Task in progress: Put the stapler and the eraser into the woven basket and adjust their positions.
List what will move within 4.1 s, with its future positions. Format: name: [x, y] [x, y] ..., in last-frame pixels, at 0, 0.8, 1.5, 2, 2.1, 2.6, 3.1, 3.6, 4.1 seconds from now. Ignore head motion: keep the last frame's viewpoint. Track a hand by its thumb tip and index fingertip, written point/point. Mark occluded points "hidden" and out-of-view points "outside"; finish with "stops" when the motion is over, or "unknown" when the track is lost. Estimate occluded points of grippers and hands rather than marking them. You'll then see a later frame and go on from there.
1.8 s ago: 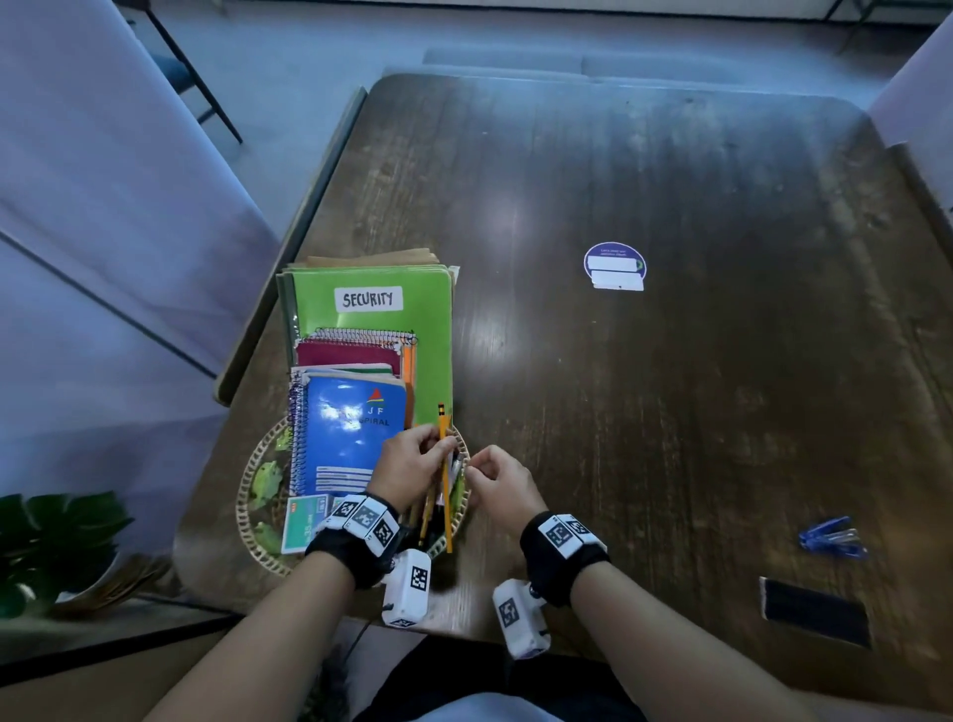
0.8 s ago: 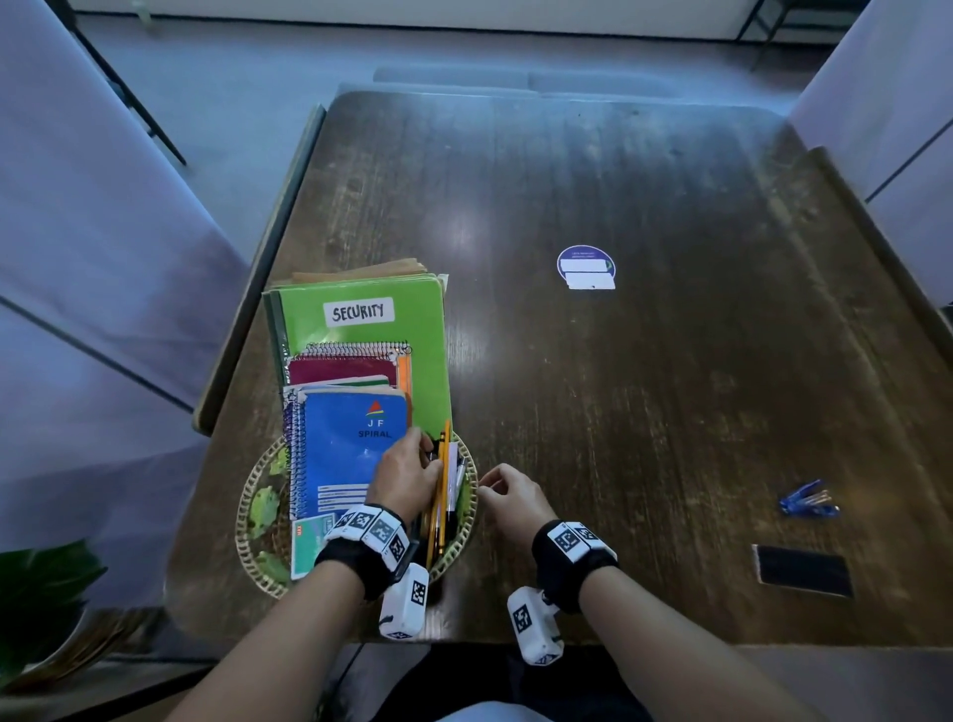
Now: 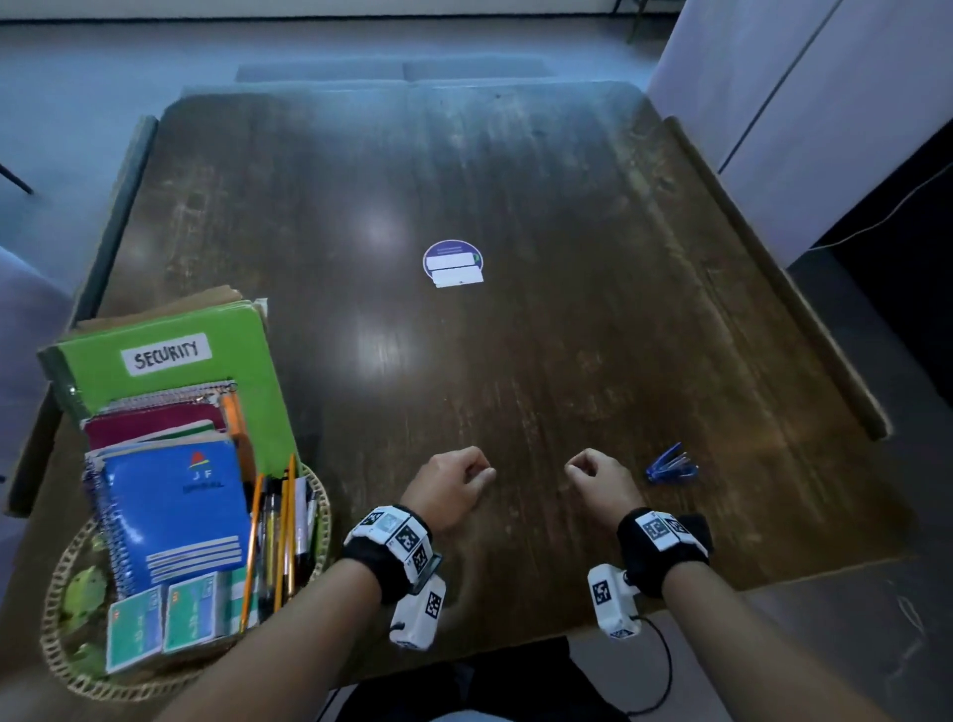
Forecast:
blue stapler: [672, 466] [662, 463] [481, 462] [272, 521] [243, 546] [183, 603] [189, 609] [191, 610] [189, 620]
left hand: [491, 470]/[486, 478] [651, 479]/[644, 453] [470, 472]/[469, 450] [261, 539]/[261, 505] [233, 563]/[231, 529] [166, 640]/[169, 582] [157, 642]/[173, 588] [164, 644]/[169, 596] [194, 584]/[220, 536]
right hand: [567, 466]/[564, 471] [671, 472]/[657, 444] [492, 484]/[485, 443] [275, 545]/[287, 504] [243, 570]/[259, 526] [165, 640]/[194, 576] [184, 641]/[193, 581] [187, 641]/[192, 589] [223, 598]/[228, 535]

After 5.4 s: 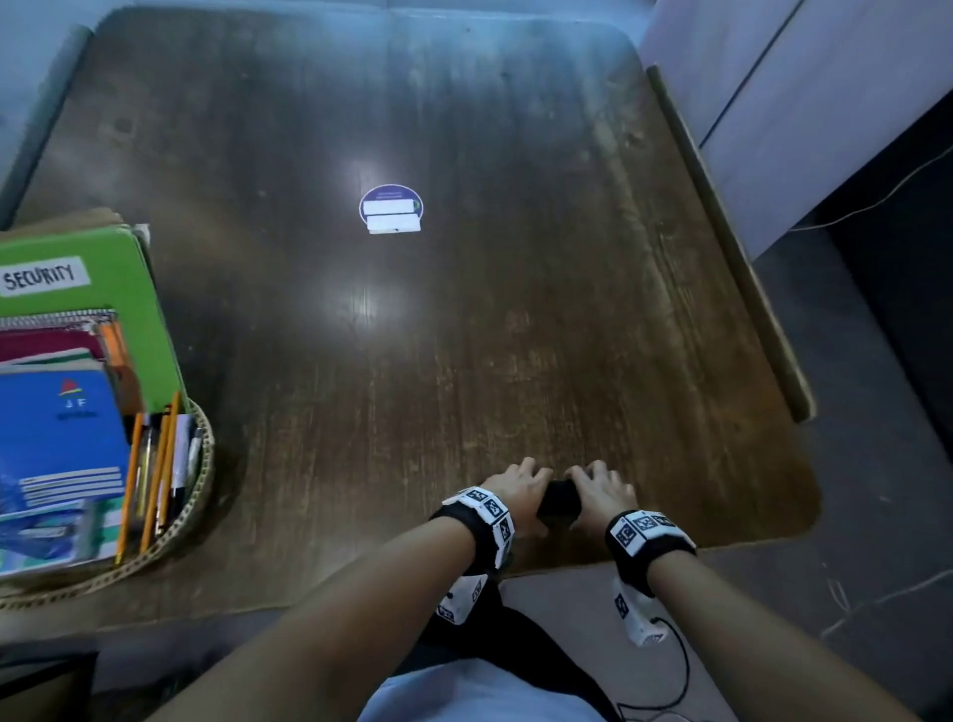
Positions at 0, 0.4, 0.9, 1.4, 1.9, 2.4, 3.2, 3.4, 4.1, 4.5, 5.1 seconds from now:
blue stapler: [36, 533] [36, 533] [36, 533] [36, 533] [36, 533] [36, 533] [36, 533] [36, 533] [36, 533] [36, 533] [55, 535]
black rectangular eraser: [560, 500] [538, 487] [439, 458] [196, 453] [38, 474] [31, 478] [44, 488] [47, 489] [49, 489] [49, 489] [73, 487]
woven basket with notebooks: [67, 499] [67, 499] [67, 499] [67, 499] [67, 499] [67, 499] [67, 499] [67, 499] [67, 499] [64, 499] [88, 496]
left hand: [541, 531]/[541, 477] [516, 500]/[521, 463] [425, 476]/[425, 439] [183, 477]/[186, 433] [10, 468]/[39, 451] outside/[26, 455] outside/[20, 476] outside/[23, 468] outside outside outside
right hand: [569, 522]/[568, 474] [551, 497]/[550, 462] [461, 477]/[455, 446] [217, 473]/[218, 432] [60, 485]/[76, 451] [67, 460]/[69, 449] [78, 469]/[79, 461] [83, 472]/[76, 463] [93, 445]/[92, 436] [199, 459]/[208, 454] [203, 463]/[210, 460]

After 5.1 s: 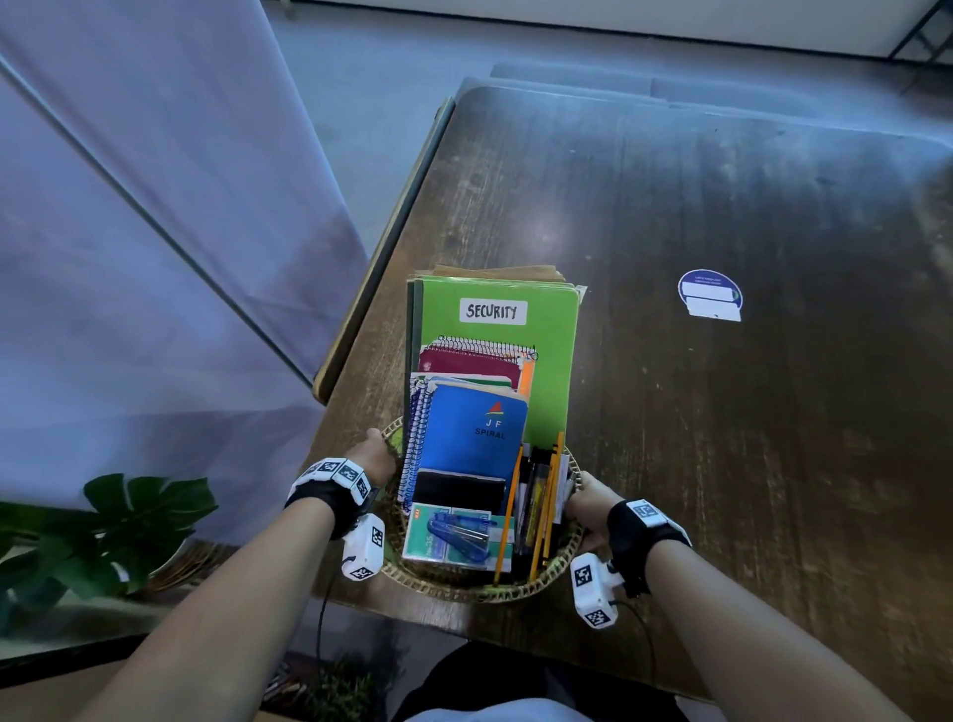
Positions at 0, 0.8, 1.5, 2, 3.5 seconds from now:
bunch of pens and pencils: [538, 506] [643, 467] [867, 287] [846, 270] [811, 276]
blue stapler: [459, 536] [570, 489] [808, 292] [796, 268] [766, 272]
black rectangular eraser: [460, 493] [557, 451] [752, 279] [750, 269] [728, 274]
woven basket with notebooks: [475, 506] [571, 469] [766, 300] [758, 285] [734, 290]
left hand: [387, 456]/[376, 445] [468, 420]/[466, 412] [662, 255]/[649, 249] [679, 245]/[671, 243] [658, 259]/[658, 253]
right hand: [558, 503]/[554, 501] [656, 464]/[653, 457] [841, 295]/[834, 309] [834, 287]/[817, 294] [805, 289]/[800, 287]

